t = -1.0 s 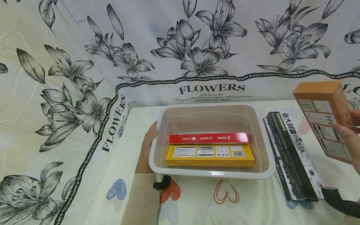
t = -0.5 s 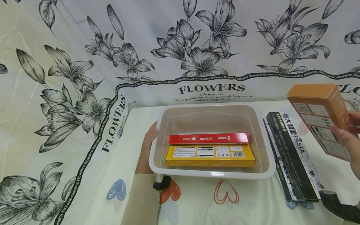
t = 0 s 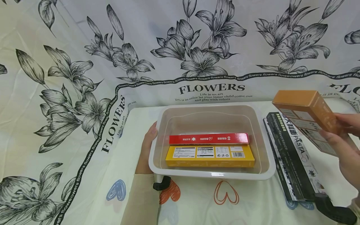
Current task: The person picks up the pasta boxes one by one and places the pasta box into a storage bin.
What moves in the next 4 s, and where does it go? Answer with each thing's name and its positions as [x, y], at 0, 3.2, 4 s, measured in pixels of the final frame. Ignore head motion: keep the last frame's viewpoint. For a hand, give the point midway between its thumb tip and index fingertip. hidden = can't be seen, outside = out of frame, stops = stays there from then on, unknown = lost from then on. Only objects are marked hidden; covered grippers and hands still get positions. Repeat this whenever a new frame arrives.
orange pasta box: [311, 121] [251, 144] [228, 153]
right hand: [329, 119] [253, 150] [221, 158]

